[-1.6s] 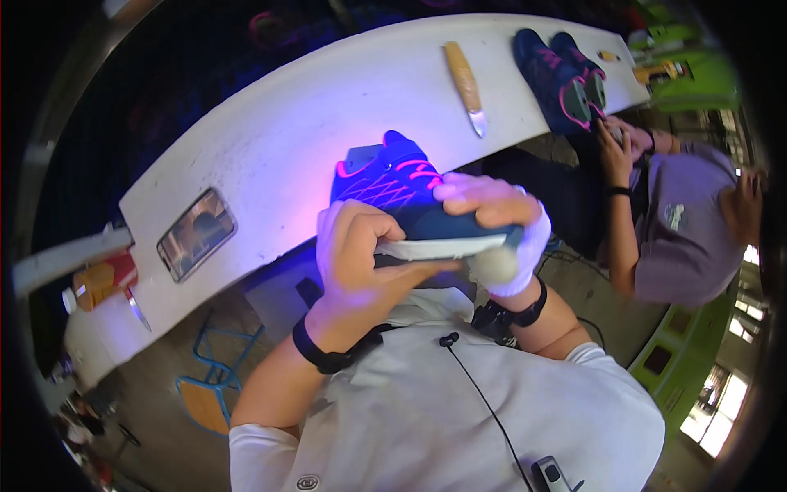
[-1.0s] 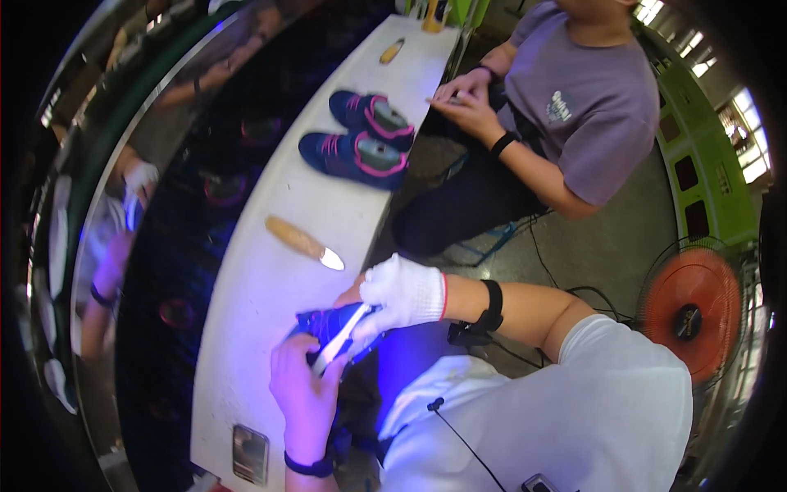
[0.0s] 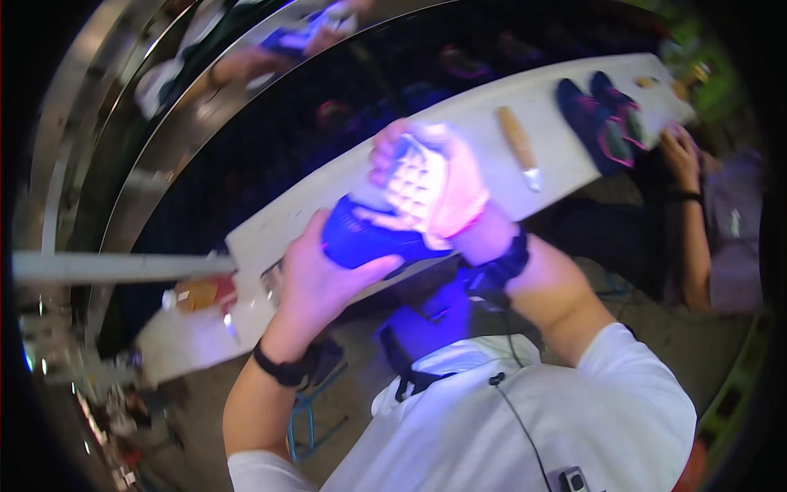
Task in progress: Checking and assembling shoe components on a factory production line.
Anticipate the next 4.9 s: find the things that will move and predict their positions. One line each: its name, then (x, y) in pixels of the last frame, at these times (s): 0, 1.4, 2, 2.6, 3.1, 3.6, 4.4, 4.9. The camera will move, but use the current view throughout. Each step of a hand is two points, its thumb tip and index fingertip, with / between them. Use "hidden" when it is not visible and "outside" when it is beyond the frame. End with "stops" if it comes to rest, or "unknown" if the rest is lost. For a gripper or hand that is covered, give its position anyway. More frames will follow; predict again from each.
navy shoe upper with pink laces: (363, 237) (365, 286) (374, 261) hidden hidden hidden hidden hidden
white shoe sole: (416, 187) (394, 297) (409, 294) hidden hidden hidden hidden hidden
navy shoe upper with pink laces: hidden (222, 210) (222, 210) (237, 195) (245, 201) (356, 248) (401, 253) (403, 284)
white shoe sole: hidden hidden (117, 127) (117, 127) (145, 79) (195, 190) (468, 283) (428, 326)
left hand: (391, 261)/(350, 217) (366, 328)/(332, 304) (365, 324)/(327, 263) (239, 191)/(218, 205) (227, 186)/(243, 183) (348, 230)/(340, 213) (411, 275)/(380, 258) (436, 354)/(397, 333)
right hand: (394, 154)/(391, 161) (421, 299)/(420, 251) (438, 249)/(412, 208) (153, 44)/(157, 31) (172, 118)/(194, 91) (268, 246)/(264, 220) (477, 292)/(491, 255) (431, 337)/(451, 300)

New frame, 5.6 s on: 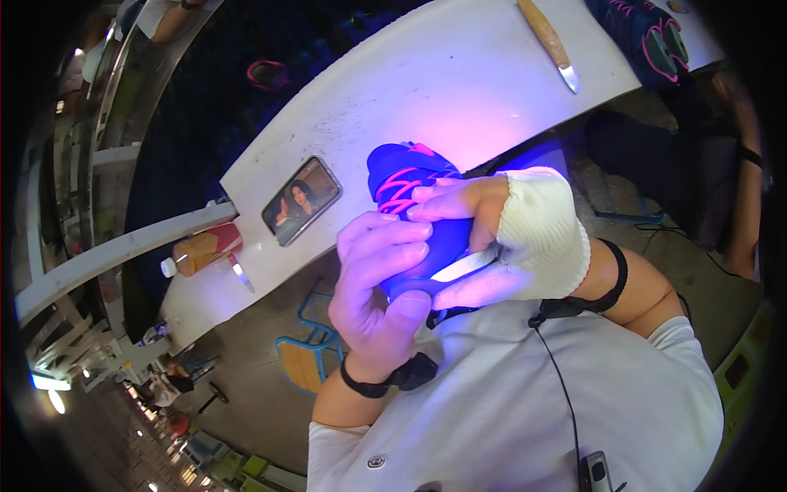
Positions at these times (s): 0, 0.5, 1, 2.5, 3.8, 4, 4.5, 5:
navy shoe upper with pink laces: (421, 212) (387, 227) (377, 237) (444, 186) (448, 178) (447, 175) (456, 191) (449, 175)
white shoe sole: (455, 271) (392, 283) (390, 278) (445, 244) (466, 239) (473, 239) (490, 245) (494, 220)
left hand: (429, 302)/(417, 246) (430, 308)/(384, 244) (382, 299)/(354, 261) (476, 239)/(434, 231) (478, 240)/(445, 230) (484, 236)/(452, 226) (500, 246)/(468, 233) (513, 233)/(471, 209)
right hand: (449, 296)/(474, 242) (428, 277)/(432, 237) (421, 269)/(429, 220) (440, 279)/(438, 214) (460, 274)/(462, 208) (466, 270)/(471, 206) (482, 280)/(492, 215) (499, 260)/(502, 179)

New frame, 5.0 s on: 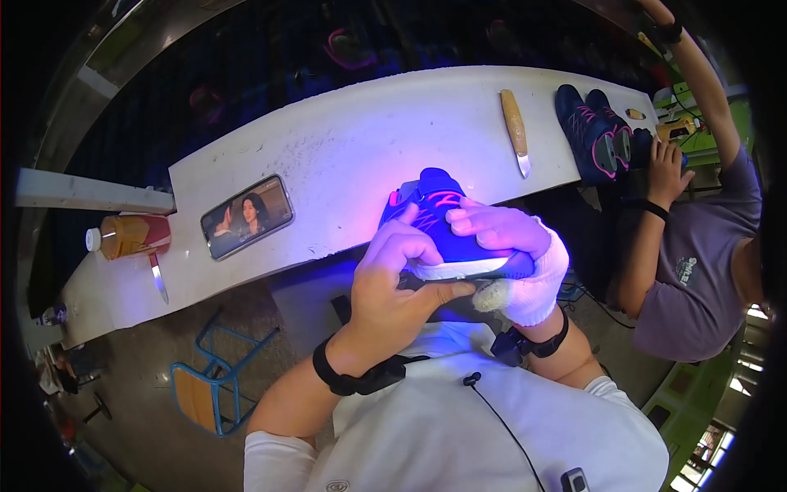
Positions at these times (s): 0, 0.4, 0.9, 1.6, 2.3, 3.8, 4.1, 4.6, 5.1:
navy shoe upper with pink laces: (440, 221) (461, 227) (450, 194) (432, 202) (362, 163) (411, 234) (348, 236) hidden hidden
white shoe sole: (457, 269) (490, 266) (467, 221) (462, 235) (414, 149) (427, 281) (388, 261) hidden hidden
left hand: (466, 284)/(435, 258) (490, 282)/(457, 254) (435, 240)/(435, 210) (439, 247)/(429, 221) (401, 219)/(368, 139) (411, 336)/(399, 226) (350, 283)/(325, 248) unknown
right hand: (459, 306)/(479, 234) (508, 271)/(522, 246) (489, 234)/(495, 187) (486, 246)/(483, 203) (384, 155)/(372, 103) (420, 285)/(436, 185) (398, 265)/(381, 191) unknown

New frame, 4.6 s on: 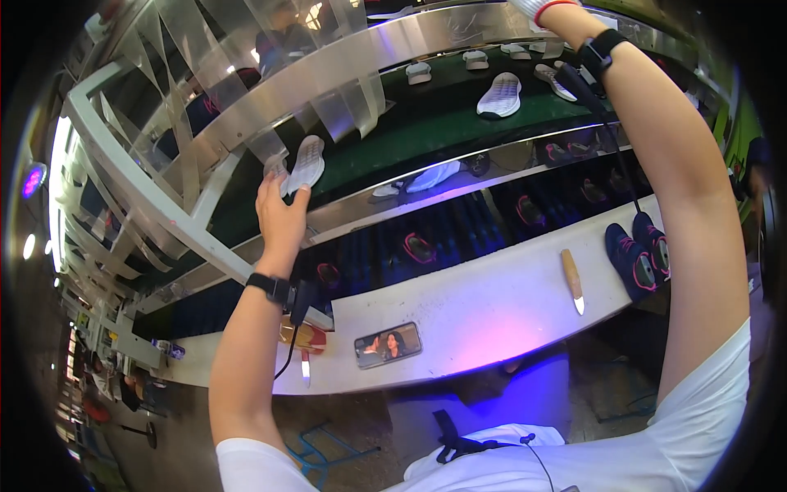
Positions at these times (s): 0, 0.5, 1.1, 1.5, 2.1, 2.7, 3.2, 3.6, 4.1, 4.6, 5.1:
navy shoe upper with pink laces: (327, 276) (327, 276) (298, 281) (323, 270) (468, 354) (490, 316) (487, 333) (493, 330) (491, 353) (477, 356) (456, 368)
white shoe sole: (275, 170) (309, 149) (351, 140) (363, 148) (474, 287) (554, 348) (547, 319) (501, 362) (508, 388) (485, 394) (446, 409)
white shoe sole: (306, 165) (337, 153) (441, 134) (441, 134) (441, 134) (441, 134) (441, 134) hidden hidden hidden hidden
left hand: (303, 187)/(285, 175) (317, 168)/(319, 168) (317, 273)/(310, 272) (333, 265)/(326, 267) (450, 322)/(449, 309) (488, 329)/(475, 303) (486, 359)/(471, 331) (479, 365)/(475, 359) (504, 398)/(477, 387) (464, 379)/(467, 364) (467, 411)/(453, 380)
right hand: outside (382, 174)/(383, 136) (393, 160)/(398, 155) (398, 164)/(403, 161) (516, 326)/(520, 310) (566, 359)/(570, 346) (565, 324)/(558, 320) (510, 366)/(521, 350) (504, 397)/(524, 369) (481, 404)/(504, 376) (470, 400)/(482, 375)

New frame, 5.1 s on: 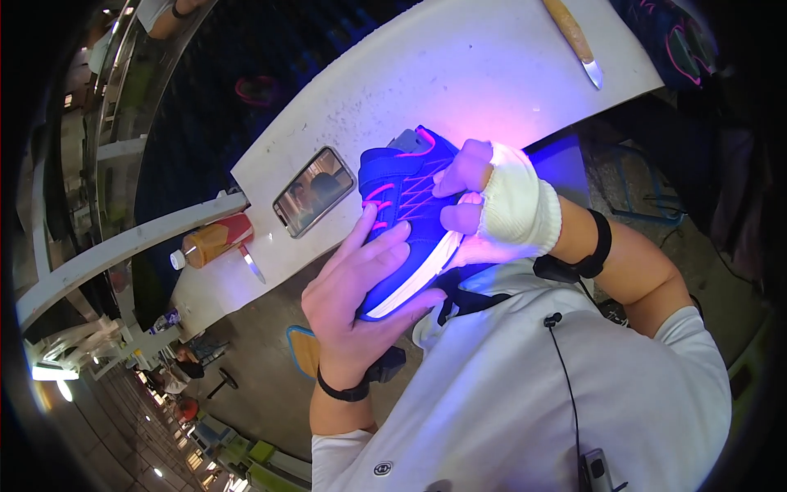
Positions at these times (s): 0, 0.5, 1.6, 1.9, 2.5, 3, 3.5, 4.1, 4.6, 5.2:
navy shoe upper with pink laces: (406, 215) (387, 222) (483, 167) (466, 177) (552, 129) (486, 78) (378, 130) (415, 81) (523, 228) (397, 229)
white shoe sole: (416, 279) (417, 253) (526, 236) (511, 253) (590, 163) (509, 128) (452, 81) (469, 74) (553, 211) (437, 251)
left hand: (444, 292)/(402, 248) (412, 273)/(356, 214) (531, 240)/(487, 219) (515, 244)/(477, 228) (548, 180)/(538, 153) (464, 184)/(425, 82) (417, 174)/(368, 122) (442, 127)/(387, 79) (471, 222)/(472, 175) (422, 265)/(375, 233)
right hand: (447, 258)/(455, 215) (422, 230)/(423, 204) (507, 287)/(508, 192) (499, 302)/(494, 235) (607, 176)/(606, 135) (572, 94)/(554, 95) (437, 12)/(418, 21) (413, 20)/(399, 29) (542, 281)/(481, 165) (439, 264)/(410, 174)

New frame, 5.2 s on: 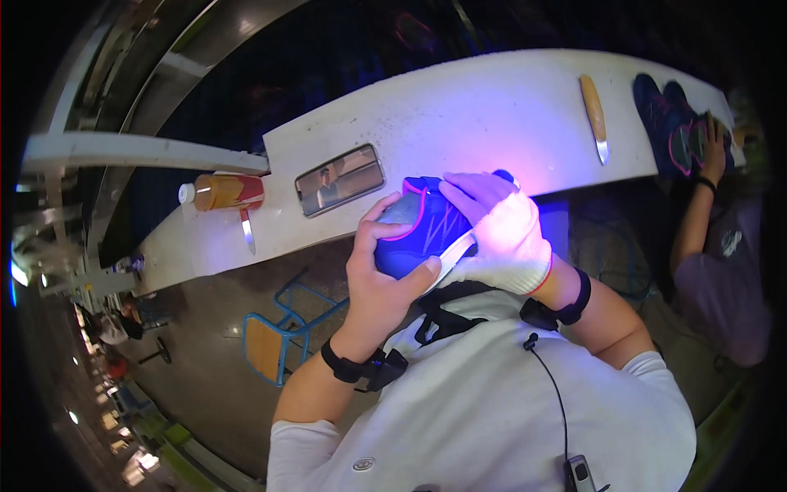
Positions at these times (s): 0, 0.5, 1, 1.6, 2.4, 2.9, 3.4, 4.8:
navy shoe upper with pink laces: (284, 89) (284, 89) (284, 89) (270, 95) (477, 142) (492, 163) (495, 193) (425, 218)
white shoe sole: hidden outside outside outside (585, 175) (589, 194) (511, 235) (423, 274)
left hand: (438, 263)/(405, 225) (434, 274)/(369, 201) (325, 126)/(290, 109) (284, 92)/(281, 90) (513, 144)/(489, 121) (508, 185)/(481, 139) (498, 262)/(472, 231) (448, 305)/(421, 235)

